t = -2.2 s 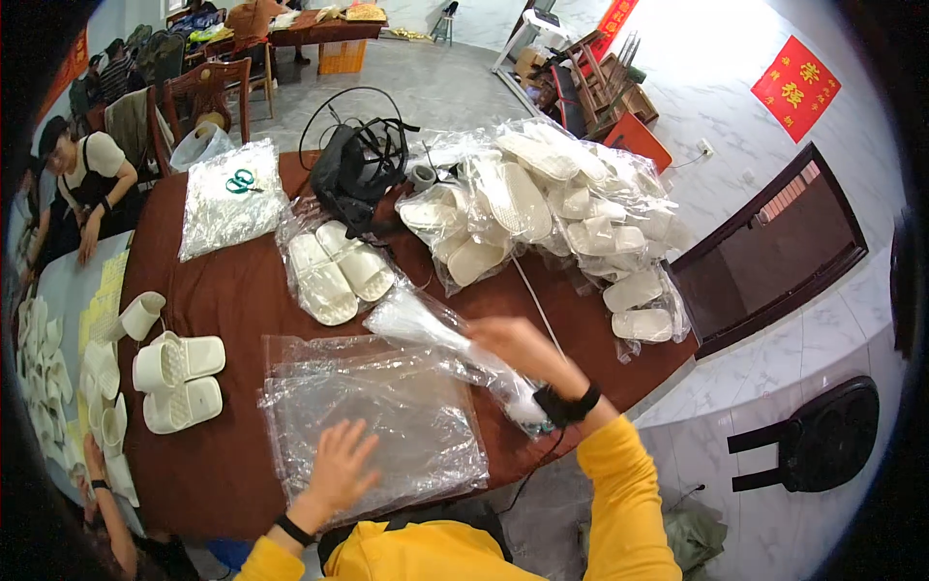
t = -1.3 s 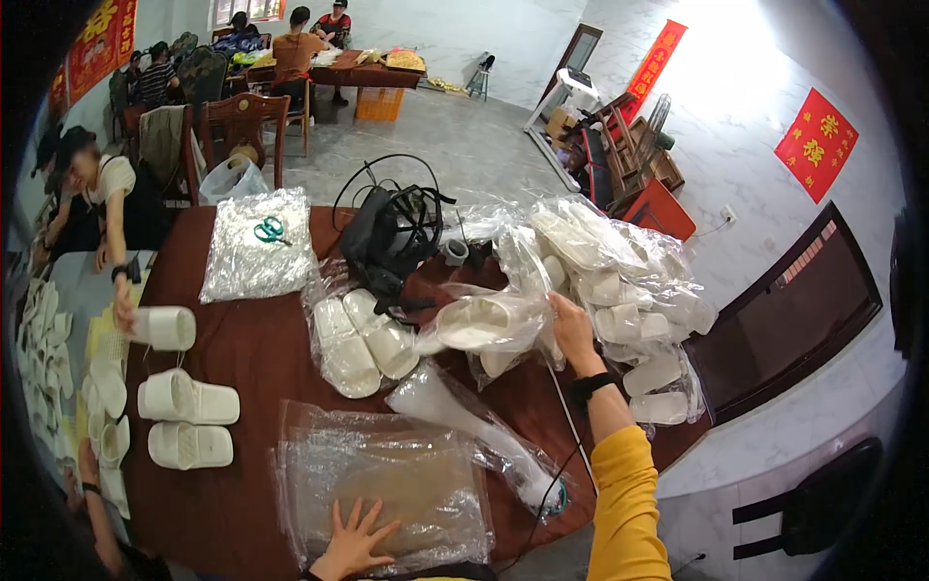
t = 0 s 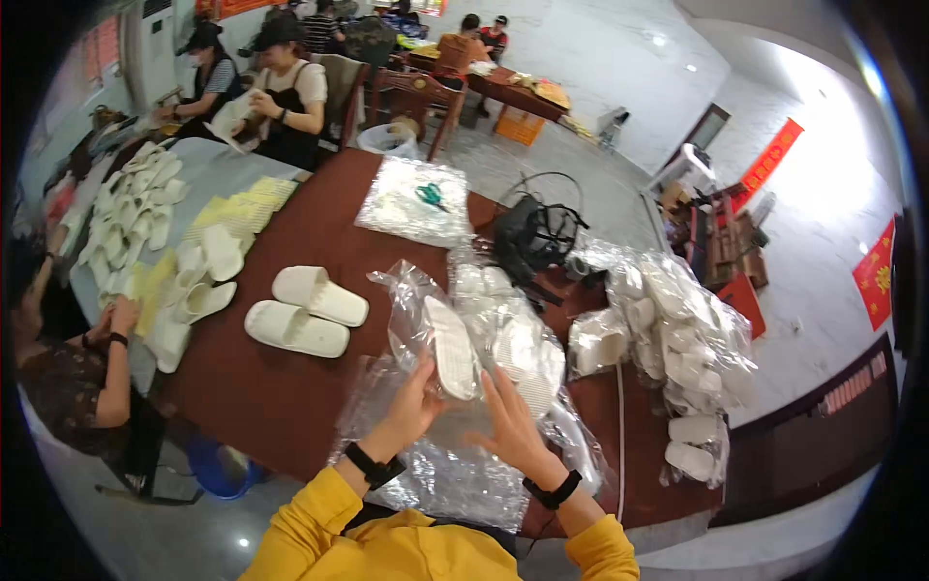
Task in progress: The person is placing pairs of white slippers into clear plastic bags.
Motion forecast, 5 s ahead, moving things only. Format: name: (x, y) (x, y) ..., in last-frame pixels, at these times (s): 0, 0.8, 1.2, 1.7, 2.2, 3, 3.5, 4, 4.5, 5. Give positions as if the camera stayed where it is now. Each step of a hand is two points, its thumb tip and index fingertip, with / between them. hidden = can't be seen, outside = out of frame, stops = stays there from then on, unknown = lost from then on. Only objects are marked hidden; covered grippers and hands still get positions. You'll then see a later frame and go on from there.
clear plastic bag: (431, 327) (339, 220) (339, 297) (384, 405) (415, 453) (439, 436) (439, 436) (439, 436) (439, 436) hidden
pair of white slippers: (447, 346) (241, 246) stops
clear plastic bag: (523, 353) (523, 353) (523, 353) (523, 353) (523, 353) (523, 353) (523, 353) (518, 346) (284, 139) (380, 324)
pair of white slippers: (525, 356) (525, 356) (525, 356) (525, 356) (525, 356) (525, 356) (525, 356) (514, 360) (326, 236) (209, 284)
left hand: (427, 364)/(435, 343) (303, 276)/(300, 250) (325, 437)/(365, 415) (342, 446)/(371, 432) (403, 494)/(433, 474) (413, 502)/(436, 470) stops
right hand: (477, 417)/(484, 376) (382, 228)/(375, 220) (447, 347)/(489, 308) (517, 464)/(520, 423) (509, 494)/(509, 454) (505, 500)/(503, 479) (553, 329)/(553, 325) (526, 314)/(535, 319) (404, 100)/(400, 108) (538, 298)/(530, 309)

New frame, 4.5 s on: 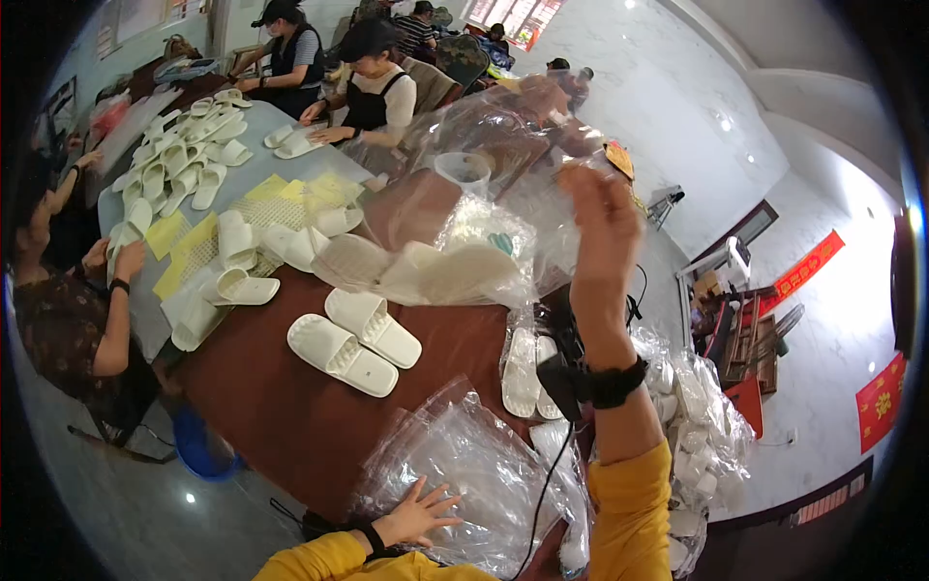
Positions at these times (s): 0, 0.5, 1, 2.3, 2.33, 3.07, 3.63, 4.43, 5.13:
clear plastic bag: (472, 196) (469, 396) (473, 487) (463, 476) (463, 476) (463, 476) (463, 476) hidden hidden
pair of white slippers: (414, 272) (256, 270) stops
clear plastic bag: (534, 366) (534, 366) (534, 366) (525, 371) (526, 370) (433, 185) (471, 277) (446, 492) (450, 497)
pair of white slippers: (534, 370) (534, 370) (534, 370) (520, 380) (521, 380) (419, 190) (349, 276) stops
right hand: (579, 183)/(567, 186) (616, 399)/(603, 406) (543, 513)/(549, 513) (540, 408)/(542, 407) (541, 409)/(543, 407) (512, 180)/(502, 163) (579, 277)/(573, 227) (516, 524)/(563, 503) (508, 557)/(511, 547)

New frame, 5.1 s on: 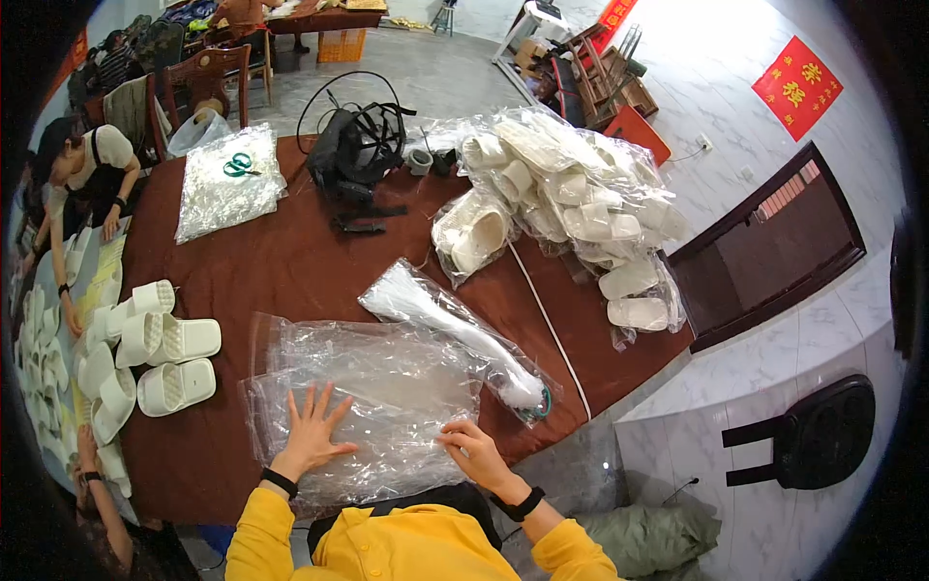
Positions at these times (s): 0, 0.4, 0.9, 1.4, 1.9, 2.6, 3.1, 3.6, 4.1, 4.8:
clear plastic bag: (472, 237) (472, 237) (480, 222) (422, 218) (108, 168) (351, 418) (334, 436) (323, 451) stops
pair of white slippers: (472, 237) (472, 237) (481, 224) (420, 268) (308, 384) (316, 364) (138, 297) (165, 293) stops
left hand: (359, 450)/(348, 401) (354, 449)/(359, 409) (424, 474)/(432, 425) (384, 406)/(364, 367) (297, 397)/(258, 353) (326, 339)/(320, 329) (95, 315)/(84, 277) (330, 487)/(334, 446) (340, 435)/(335, 410) (266, 408)/(261, 406)
right hand: (447, 447)/(439, 436) (460, 334)/(453, 321) (477, 250)/(481, 242) (502, 146)/(489, 131) (326, 83)/outside (456, 424)/(443, 397) (442, 426)/(433, 394) (443, 442)/(430, 415) (434, 460)/(403, 434) (392, 484)/(388, 445)

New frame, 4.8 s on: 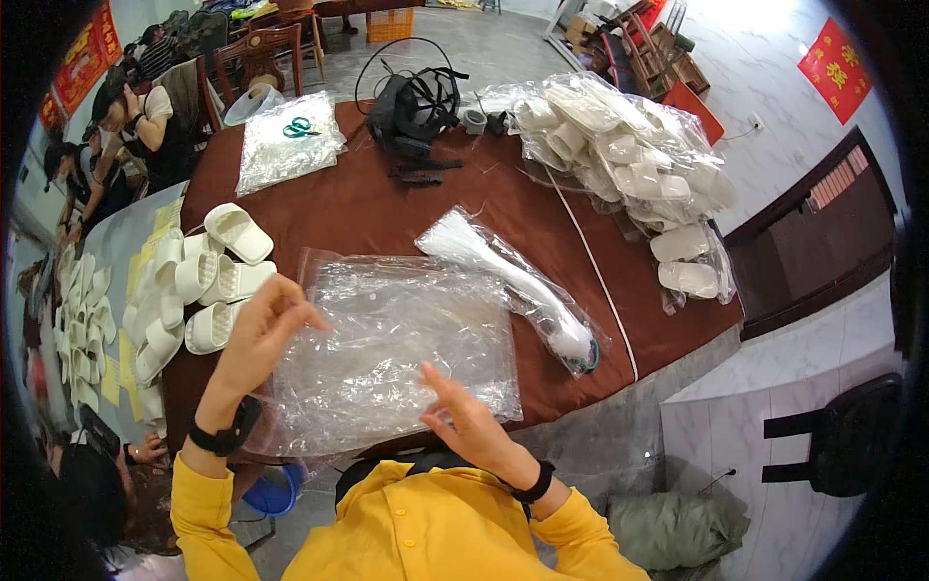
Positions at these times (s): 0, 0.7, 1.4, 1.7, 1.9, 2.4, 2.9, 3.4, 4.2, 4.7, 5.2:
clear plastic bag: (363, 370) (349, 389) (330, 402) (309, 417) (308, 417) (311, 376) (392, 349) (419, 337) (394, 344) stops
left hand: (313, 316)/(308, 315) (360, 311)/(363, 310) (364, 305)/(369, 308) (314, 288)/(318, 305) (298, 283)/(305, 299) (250, 256)/(258, 269) (420, 241)/(422, 241) (485, 255)/(493, 237) (418, 409)/(421, 363) (436, 446)/(452, 395) (424, 439)/(436, 394)
right hand: (430, 415)/(430, 367) (419, 400)/(420, 371) (420, 397)/(424, 378) (398, 391)/(409, 344) (391, 361)/(419, 313) (431, 391)/(421, 369) (449, 422)/(448, 411) (494, 389)/(503, 366) (462, 387)/(465, 359) (459, 364)/(443, 309) (444, 357)/(436, 312)

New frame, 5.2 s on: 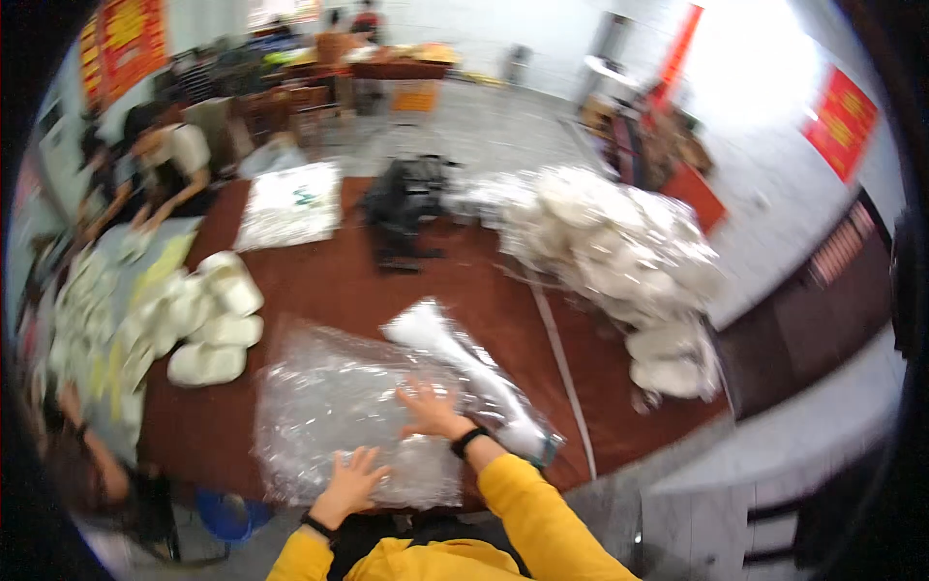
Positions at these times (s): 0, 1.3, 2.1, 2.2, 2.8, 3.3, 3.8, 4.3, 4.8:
clear plastic bag: hidden (702, 354) (654, 332) (625, 332) (242, 376) (234, 402) (138, 322) (235, 256) (431, 356)
pair of white slippers: hidden (688, 370) (522, 390) (487, 391) (271, 374) (293, 405) (205, 338) stops
clear plastic bag: (671, 360) (640, 374) (590, 370) (552, 372) (332, 378) stops
pair of white slippers: (668, 359) (640, 372) (588, 370) (552, 372) (336, 374) stops
left hand: (372, 507)/(389, 469) (518, 452)/(514, 440) (586, 444)/(591, 401) (534, 451)/(543, 418) (193, 380)/(199, 376) (176, 399)/(188, 395) (87, 348)/(90, 344) (247, 407)/(251, 393) (280, 332)/(275, 336)
right hand: (401, 437)/(399, 395) (689, 373)/(699, 382) (671, 382)/(656, 362) (637, 387)/(635, 357) (408, 377)/(416, 350) (268, 350)/(275, 357) (161, 266)/(163, 263) (363, 264)/(367, 245) (504, 437)/(499, 432)

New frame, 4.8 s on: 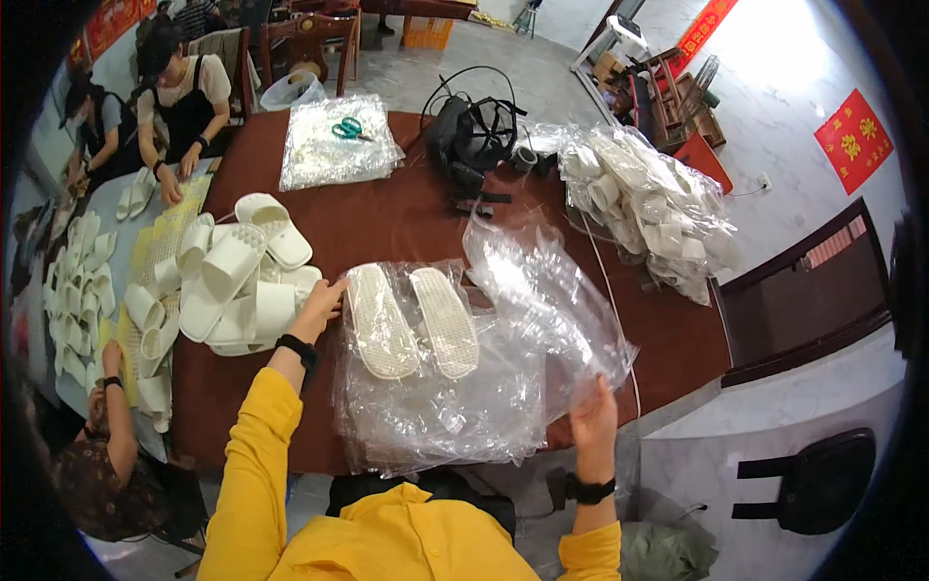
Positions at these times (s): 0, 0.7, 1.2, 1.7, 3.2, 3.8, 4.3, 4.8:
clear plastic bag: (549, 305) (502, 343) (472, 357) (461, 353) (441, 374) hidden hidden hidden
clear plastic bag: (414, 331) (418, 333) (349, 299) (128, 205) (440, 378) (459, 354) stops
pair of white slippers: (414, 321) (417, 328) (351, 302) (148, 261) (206, 270) (206, 270) hidden hidden
left hand: (347, 279)/(333, 282) (423, 267)/(398, 266) (335, 232)/(336, 231) (119, 117)/(119, 117) (516, 420)/(517, 400) (464, 452)/(452, 405) (444, 444)/(436, 406) (545, 343)/(535, 323)
right hand: (600, 379)/(596, 375) (535, 415)/(533, 415) (539, 414)/(536, 412) (540, 406)/(537, 404) (506, 371)/(503, 350) (499, 399)/(489, 371) (698, 324)/(694, 316) (726, 296)/(720, 298)

